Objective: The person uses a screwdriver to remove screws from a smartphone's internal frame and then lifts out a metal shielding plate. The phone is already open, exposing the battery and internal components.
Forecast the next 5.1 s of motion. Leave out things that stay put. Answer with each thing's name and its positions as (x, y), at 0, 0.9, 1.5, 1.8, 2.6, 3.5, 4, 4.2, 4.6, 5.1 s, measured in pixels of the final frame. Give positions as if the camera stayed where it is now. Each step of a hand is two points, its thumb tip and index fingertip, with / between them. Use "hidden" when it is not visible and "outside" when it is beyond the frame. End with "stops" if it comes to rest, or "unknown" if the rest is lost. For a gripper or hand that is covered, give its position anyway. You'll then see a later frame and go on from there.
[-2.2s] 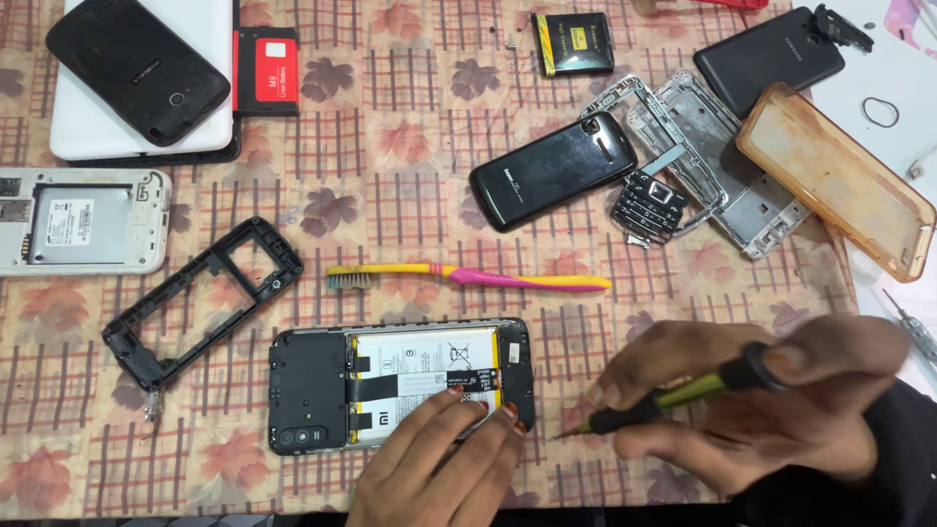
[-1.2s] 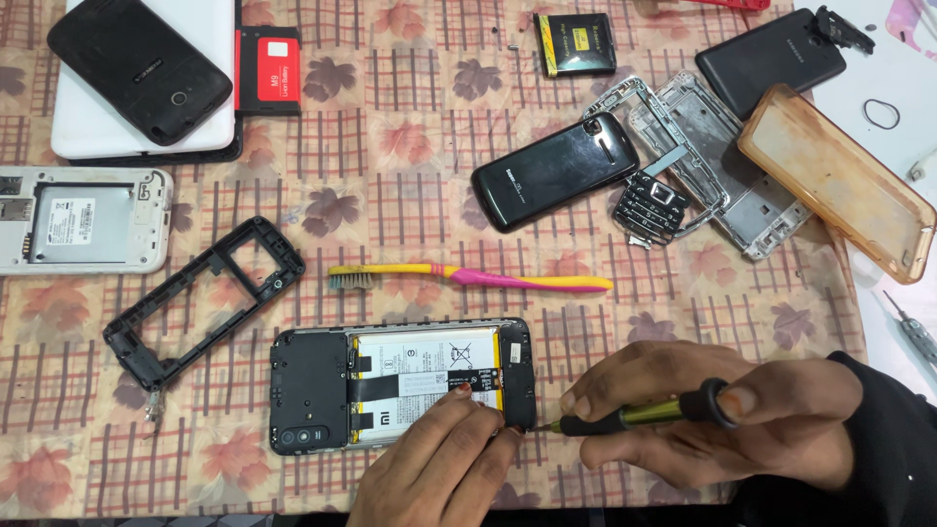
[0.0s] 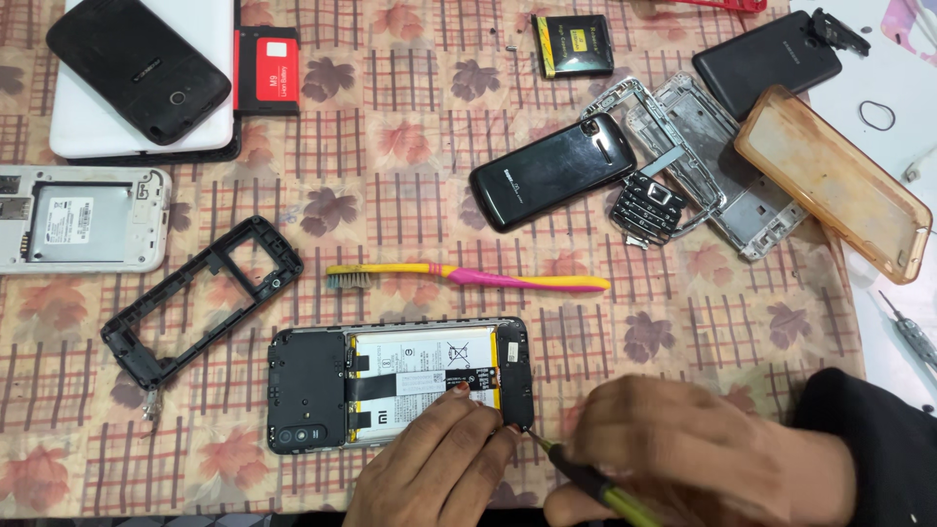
open smartphone with exposed battery: (400, 385) (395, 383) (397, 384) (398, 384) (397, 385) (397, 387) (396, 390) (395, 393) (403, 387) (480, 411)
green and black screwdriver: (603, 490) (600, 488) (612, 483) (599, 490) (624, 455) (642, 417) (625, 433) (614, 416) (550, 380) (577, 296)
left hand: (491, 457)/(500, 435) (488, 451)/(495, 434) (493, 451)/(499, 434) (500, 448)/(497, 437) (497, 452)/(501, 437) (501, 448)/(504, 438) (518, 453)/(509, 445) (518, 429)/(514, 440) (390, 434)/(361, 390) (441, 493)/(391, 373)
right hand: outside/(538, 473) (570, 498)/(550, 439) (573, 499)/(544, 445) (584, 488)/(549, 448) (696, 474)/(580, 423) (709, 435)/(581, 422) (649, 453)/(570, 431) (631, 445)/(571, 415) (570, 428)/(535, 405) (592, 364)/(569, 351)

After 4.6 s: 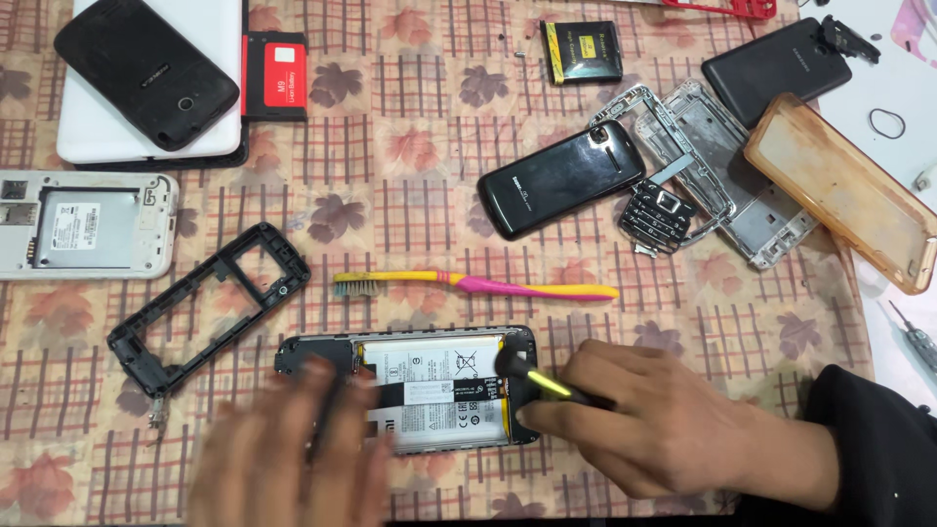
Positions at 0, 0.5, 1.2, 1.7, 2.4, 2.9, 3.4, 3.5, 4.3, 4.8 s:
open smartphone with exposed battery: (407, 392) (481, 417) (587, 417) stops
green and black screwdriver: (553, 386) (580, 302) (647, 415) (641, 437) (643, 445) (646, 446) (626, 471) (629, 467) (644, 470) (632, 452)
left hand: (393, 438)/(365, 394) (443, 498)/(395, 377) (544, 501)/(501, 403) (548, 492)/(500, 418) (552, 490)/(501, 424) (553, 491)/(499, 430) (549, 497)/(499, 433) (550, 493)/(502, 430) (548, 491)/(494, 453) (540, 499)/(494, 436)
right hand: (573, 434)/(538, 411) (596, 371)/(572, 358) (715, 388)/(599, 397) (693, 446)/(603, 427) (704, 416)/(615, 409) (715, 435)/(610, 425) (692, 506)/(586, 457) (690, 483)/(599, 446) (644, 464)/(671, 459) (706, 488)/(655, 431)

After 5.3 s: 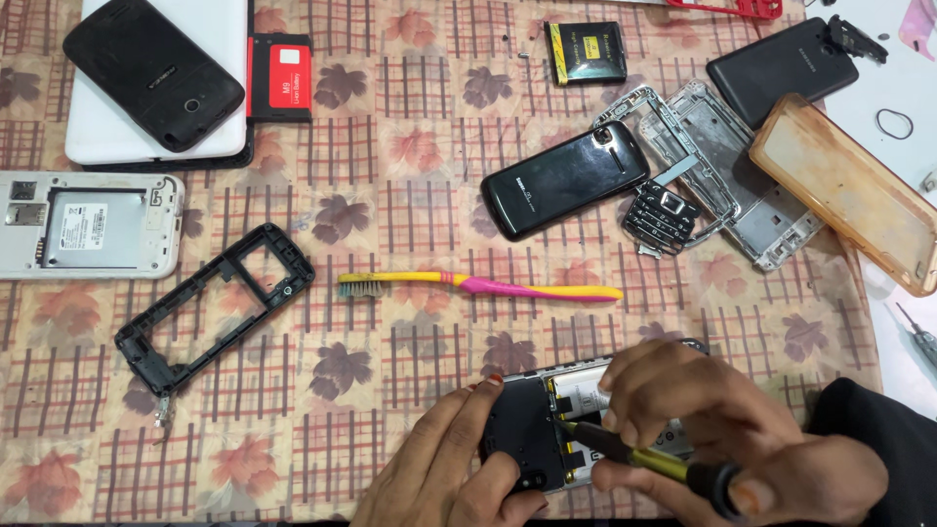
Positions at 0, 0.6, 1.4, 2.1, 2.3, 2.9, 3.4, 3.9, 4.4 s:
green and black screwdriver: (650, 460) (645, 468) (657, 447) (668, 392) (630, 386) (537, 412) (530, 390) (539, 394) (534, 398)
left hand: (546, 500)/(493, 464) (536, 506)/(491, 476) outside/(567, 518) (539, 513)/(498, 406) (540, 503)/(497, 388) (537, 496)/(485, 442) (533, 498)/(483, 431) (542, 498)/(489, 431) (542, 496)/(491, 432)
right hand: (716, 453)/(639, 441) (674, 457)/(636, 437) (670, 464)/(645, 442) (636, 423)/(619, 394) (633, 438)/(585, 440) (590, 452)/(553, 415) (576, 438)/(545, 400) (585, 440)/(550, 403) (577, 442)/(547, 407)

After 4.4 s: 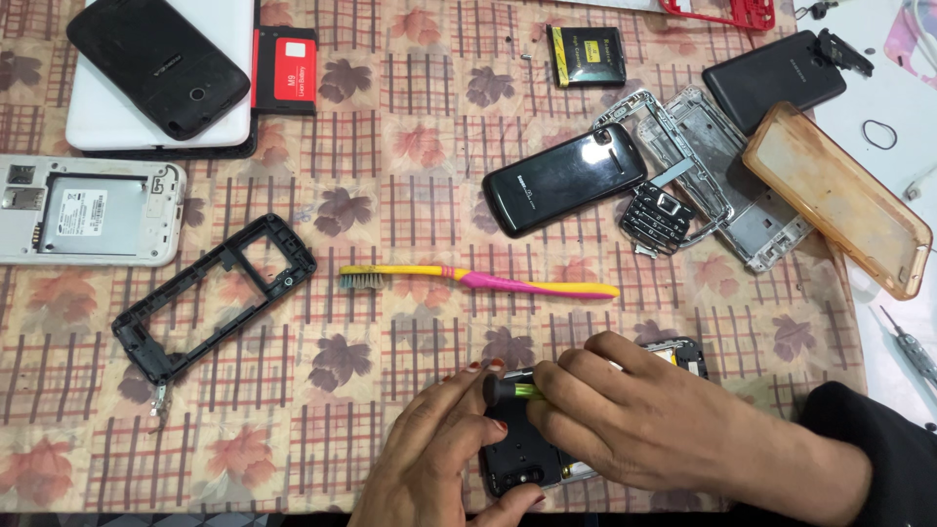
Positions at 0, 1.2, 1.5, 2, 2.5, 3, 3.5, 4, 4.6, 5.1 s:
green and black screwdriver: (530, 391) (524, 392) (526, 382) (529, 406) (540, 387) (535, 380) (538, 393) (534, 385) (610, 265) (645, 430)
left hand: (535, 488)/(487, 424) (532, 489)/(487, 426) (531, 488)/(492, 440) (539, 499)/(504, 446) (540, 497)/(501, 443) (541, 497)/(502, 445) (538, 489)/(499, 437) (533, 489)/(498, 437) (541, 497)/(493, 448) (520, 497)/(494, 417)
right hand: (571, 434)/(543, 400) (567, 434)/(546, 405) (568, 431)/(551, 398) (565, 435)/(558, 410) (581, 438)/(551, 403) (569, 432)/(545, 398) (572, 433)/(542, 402) (569, 435)/(549, 402) (606, 317)/(592, 293) (611, 471)/(685, 407)

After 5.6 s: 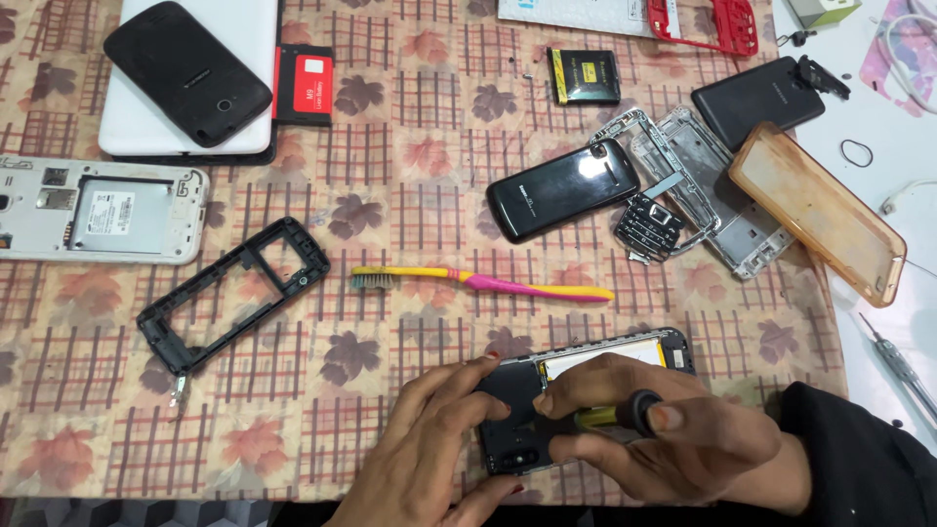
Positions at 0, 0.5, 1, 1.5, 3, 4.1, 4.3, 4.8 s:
green and black screwdriver: (594, 419) (582, 452) (598, 456) (593, 456) (596, 448) (598, 448) stops
left hand: (513, 487)/(493, 406) (515, 484)/(490, 403) (513, 483)/(489, 391) (511, 476)/(488, 387) (513, 479)/(490, 398) (513, 477)/(490, 396) (512, 477)/(489, 389) (513, 481)/(491, 399)
right hand: (577, 455)/(638, 401) (583, 473)/(619, 474) (578, 468)/(648, 463) (589, 475)/(648, 461) (571, 468)/(618, 446) (583, 489)/(654, 457) (595, 471)/(618, 432) (575, 463)/(650, 425)

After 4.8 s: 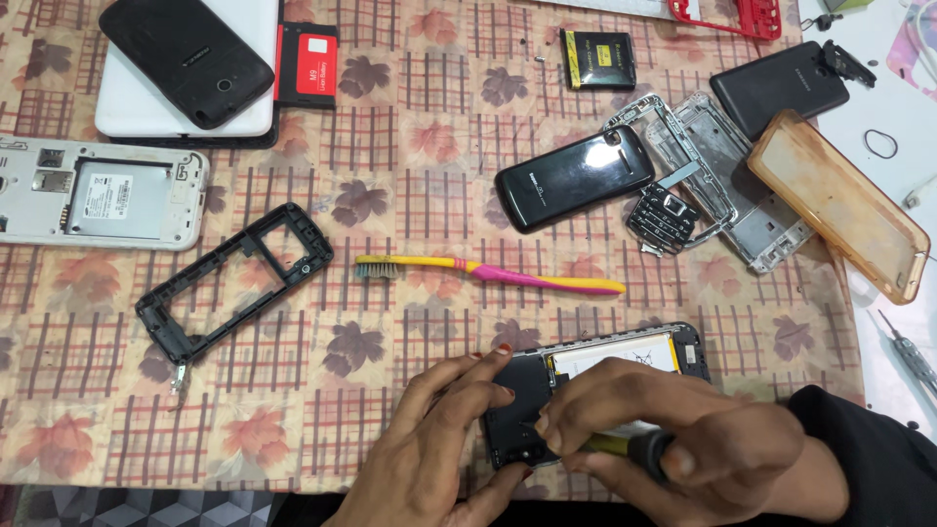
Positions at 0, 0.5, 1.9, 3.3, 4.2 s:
open smartphone with exposed battery: (596, 395) (596, 395) (591, 388) stops
green and black screwdriver: (612, 444) (620, 442) (623, 414) (602, 405) (577, 461)
left hand: (518, 476)/(496, 394) (520, 478)/(498, 396) (520, 469)/(497, 374) (504, 448)/(496, 389) (463, 437)/(493, 379)
right hand: (584, 463)/(667, 430) (587, 472)/(655, 443) (585, 440)/(676, 377) (587, 441)/(631, 385) (605, 497)/(546, 462)

